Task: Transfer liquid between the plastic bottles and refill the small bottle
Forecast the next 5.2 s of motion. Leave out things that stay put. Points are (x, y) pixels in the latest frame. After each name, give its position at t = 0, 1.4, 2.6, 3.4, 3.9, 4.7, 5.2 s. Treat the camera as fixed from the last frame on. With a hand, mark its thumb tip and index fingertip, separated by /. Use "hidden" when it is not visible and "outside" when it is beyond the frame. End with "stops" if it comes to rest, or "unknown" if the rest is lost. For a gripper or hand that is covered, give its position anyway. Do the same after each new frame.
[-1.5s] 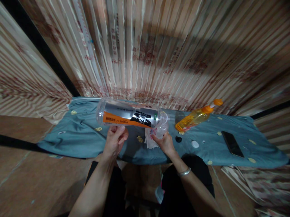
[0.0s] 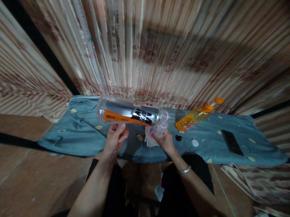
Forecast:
left hand: (127, 123)/(126, 126) (127, 123)/(124, 124) (127, 124)/(123, 125) (128, 125)/(122, 129) (129, 125)/(122, 128) (130, 126)/(120, 134) (130, 127)/(124, 130)

